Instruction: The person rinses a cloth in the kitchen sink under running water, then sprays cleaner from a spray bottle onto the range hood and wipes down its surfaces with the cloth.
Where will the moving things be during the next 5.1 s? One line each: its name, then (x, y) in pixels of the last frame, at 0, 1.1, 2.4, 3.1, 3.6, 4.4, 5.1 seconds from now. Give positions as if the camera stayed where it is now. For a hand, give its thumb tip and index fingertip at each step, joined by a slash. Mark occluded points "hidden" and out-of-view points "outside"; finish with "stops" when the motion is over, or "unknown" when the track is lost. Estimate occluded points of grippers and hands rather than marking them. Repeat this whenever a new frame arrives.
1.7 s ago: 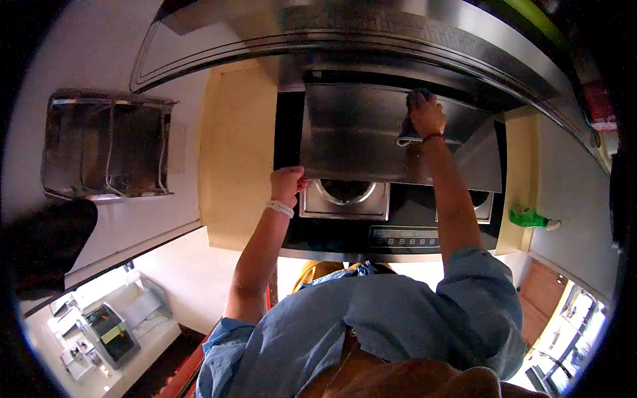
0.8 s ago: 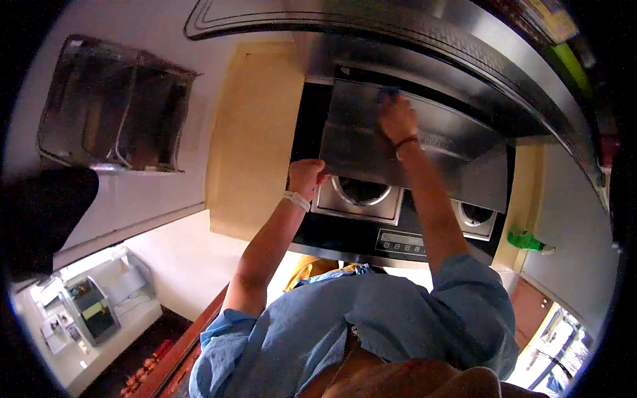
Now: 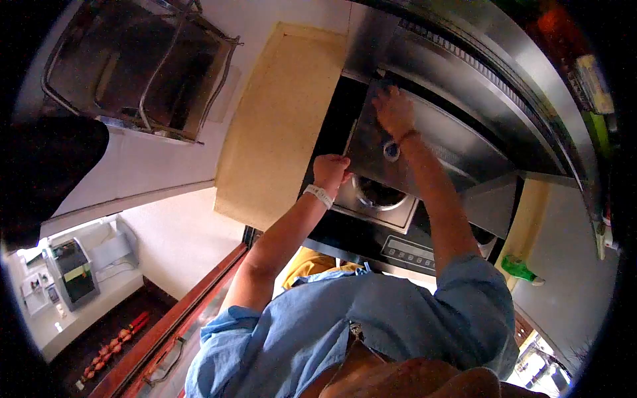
blue cleaning cloth: (385, 109) (413, 108) (370, 156) (381, 176) (365, 155) (367, 135) (385, 93)
left hand: (348, 159)/(348, 162) (349, 159)/(350, 162) (347, 158)/(348, 159) (344, 154)/(346, 158) (323, 145)/(347, 159) (335, 152)/(347, 160) (349, 163)/(350, 161)
right hand: (374, 109)/(376, 100) (407, 107)/(410, 97) (373, 172)/(376, 163) (377, 184)/(379, 172) (362, 165)/(358, 152) (361, 142)/(359, 129) (383, 92)/(385, 84)

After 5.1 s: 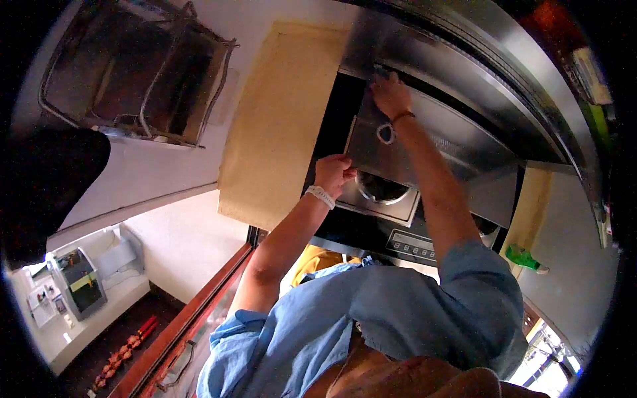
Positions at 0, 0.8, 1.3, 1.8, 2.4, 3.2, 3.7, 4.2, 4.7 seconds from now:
blue cleaning cloth: (381, 88) (401, 96) (502, 165) (469, 188) (484, 203) (366, 151) (356, 166) stops
left hand: (348, 159)/(349, 157) (347, 160)/(349, 158) (341, 158)/(342, 157) (340, 158)/(341, 157) (345, 156)/(348, 155) (321, 140)/(347, 151) (319, 139)/(346, 141) (314, 141)/(347, 150) (338, 150)/(343, 154)
right hand: (379, 87)/(381, 78) (404, 101)/(403, 96) (501, 159)/(506, 155) (460, 192)/(466, 187) (484, 200)/(489, 198) (362, 159)/(359, 147) (357, 178)/(351, 166) (361, 182)/(355, 170) (365, 185)/(361, 172)

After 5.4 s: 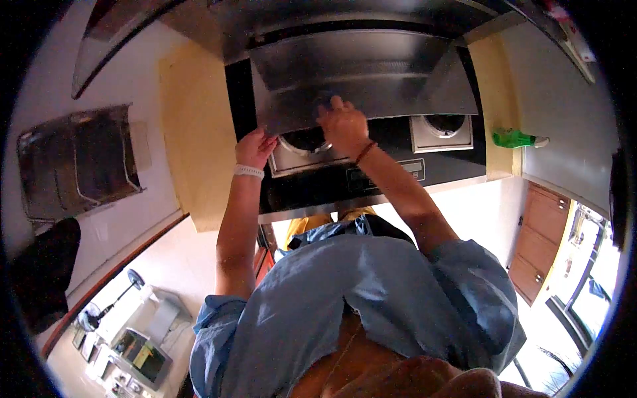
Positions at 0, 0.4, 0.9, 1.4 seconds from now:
blue cleaning cloth: (328, 108) (427, 103) (489, 111) (508, 224)
left hand: (261, 129)/(264, 127) (255, 130)/(258, 128) (251, 130)/(255, 129) (294, 126)/(280, 112)
right hand: (330, 121)/(330, 112) (420, 102)/(421, 93) (506, 109)/(500, 98) (524, 233)/(526, 214)

